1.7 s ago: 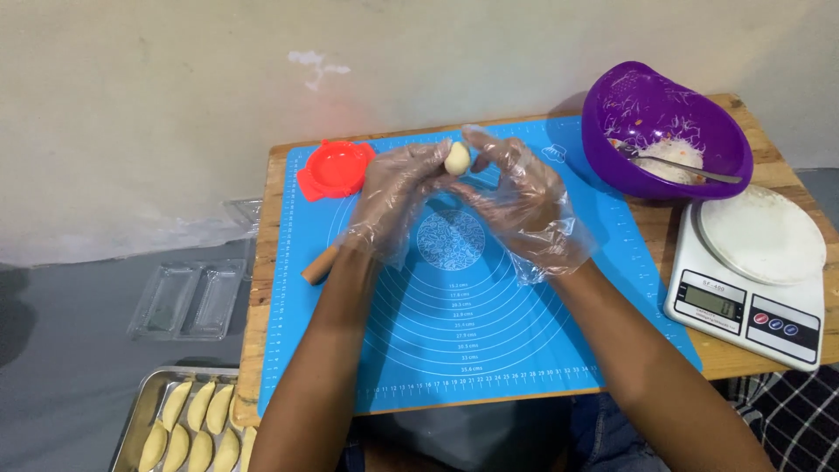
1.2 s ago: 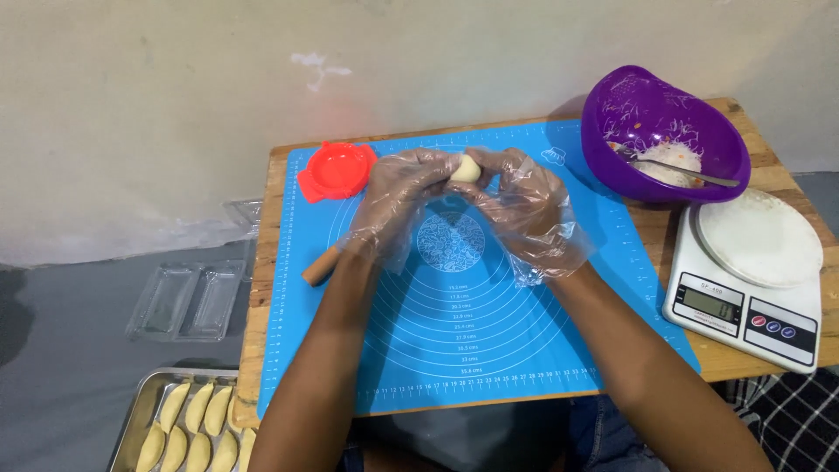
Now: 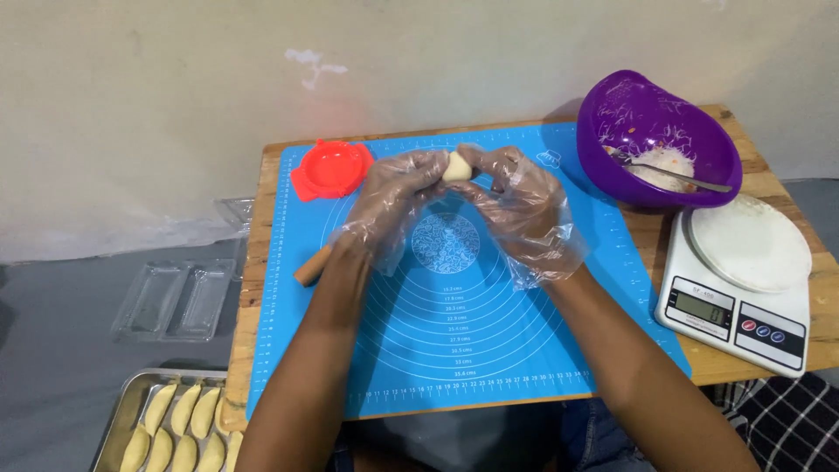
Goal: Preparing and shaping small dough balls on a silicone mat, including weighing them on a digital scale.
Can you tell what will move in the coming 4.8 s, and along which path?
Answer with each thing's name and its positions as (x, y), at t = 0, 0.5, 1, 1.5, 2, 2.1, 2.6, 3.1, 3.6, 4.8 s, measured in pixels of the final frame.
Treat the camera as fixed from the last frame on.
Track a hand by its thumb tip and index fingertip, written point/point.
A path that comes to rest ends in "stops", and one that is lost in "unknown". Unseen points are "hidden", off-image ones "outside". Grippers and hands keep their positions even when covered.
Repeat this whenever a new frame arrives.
left hand: (451, 159)/(452, 163) (456, 155)/(455, 170) (459, 156)/(460, 161) (446, 157)/(448, 152) (447, 155)/(447, 161) (447, 156)/(448, 163) (444, 155)/(446, 165) (451, 156)/(456, 162) (446, 163)/(445, 164) (475, 180)/(455, 141)

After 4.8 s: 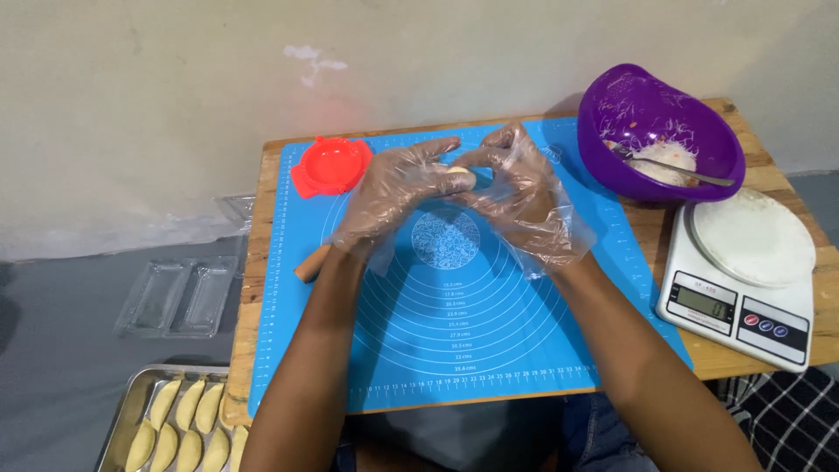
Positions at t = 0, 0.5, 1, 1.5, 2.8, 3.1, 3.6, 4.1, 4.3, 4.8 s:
small pale dough piece: (459, 177) (449, 186) (459, 193) (459, 195) (455, 202) (455, 204) (441, 224) (445, 245) stops
wooden rolling pin: (354, 231) (354, 231) (354, 231) (354, 231) (354, 231) (354, 231) (354, 231) (354, 231) (354, 231) (372, 207)
left hand: (473, 175)/(453, 136) (466, 188)/(469, 157) (475, 194)/(477, 172) (477, 195)/(473, 178) (472, 201)/(471, 193) (471, 202)/(469, 192) (408, 157)/(398, 164) (399, 164)/(385, 165) (380, 173)/(397, 159) (412, 199)/(378, 205)
right hand: (451, 176)/(453, 162) (443, 216)/(437, 160) (441, 215)/(446, 179) (446, 214)/(445, 182) (443, 224)/(446, 186) (443, 230)/(447, 187) (441, 239)/(441, 221) (435, 238)/(439, 244) stops

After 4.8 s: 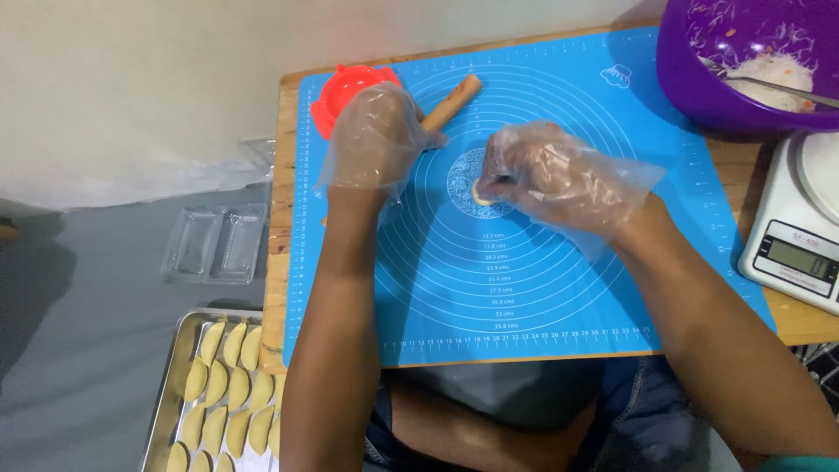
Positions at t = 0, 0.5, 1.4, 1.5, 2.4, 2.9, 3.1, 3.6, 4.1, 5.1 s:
small pale dough piece: (484, 194) (482, 197) (490, 197) (490, 197) (490, 197) (490, 197) (490, 197) (490, 197) (490, 197) (487, 149)
wooden rolling pin: (402, 151) (404, 149) (459, 186) (461, 187) (460, 198) (463, 197) (462, 198) (454, 228) (457, 232) (450, 153)
left hand: (447, 140)/(408, 149) (437, 129)/(453, 100) (517, 172)/(479, 178) (507, 157)/(481, 171) (484, 129)/(468, 127) (474, 176)/(454, 154) (475, 185)/(454, 156) (471, 238)/(463, 188) (486, 219)/(454, 177) (466, 109)/(457, 61)
right hand: (481, 183)/(484, 191) (486, 182)/(495, 188) (517, 179)/(513, 177) (523, 184)/(532, 184) (520, 199)/(520, 191) (526, 194)/(512, 167) (518, 202)/(510, 177) (546, 230)/(519, 201) (547, 206)/(531, 176) (498, 91)/(496, 62)

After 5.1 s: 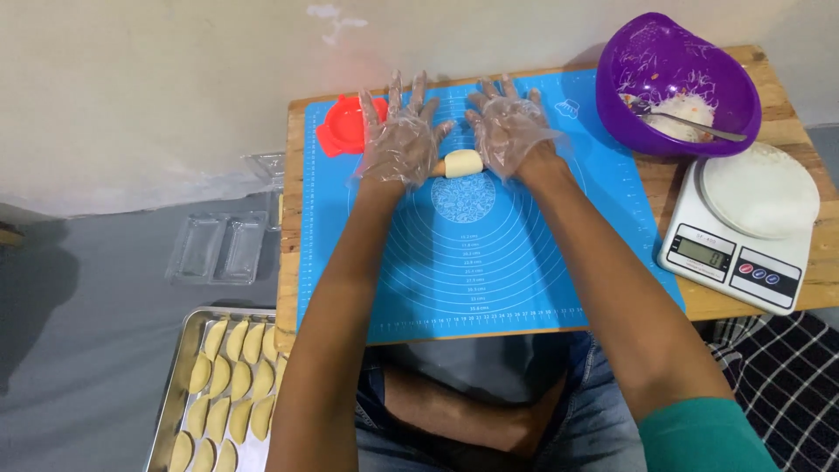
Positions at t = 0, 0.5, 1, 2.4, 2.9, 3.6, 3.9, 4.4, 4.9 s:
small pale dough piece: (463, 164) (461, 200) (469, 232) (465, 194) (465, 223) stops
wooden rolling pin: (433, 168) (436, 205) (437, 237) (453, 261) (454, 259) (439, 220) (435, 207) (436, 228) (435, 251)
left hand: (445, 132)/(438, 94) (462, 177)/(443, 154) (470, 236)/(452, 200) (468, 169)/(460, 175) (451, 203)/(442, 204) (458, 171)/(446, 159) (451, 158)/(438, 146) (460, 195)/(448, 152) (462, 235)/(444, 193)
right hand: (470, 119)/(470, 94) (465, 181)/(471, 148) (476, 224)/(485, 190) (508, 229)/(506, 221) (501, 241)/(500, 239) (475, 218)/(479, 193) (470, 197)/(469, 170) (472, 233)/(466, 188) (478, 283)/(473, 227)

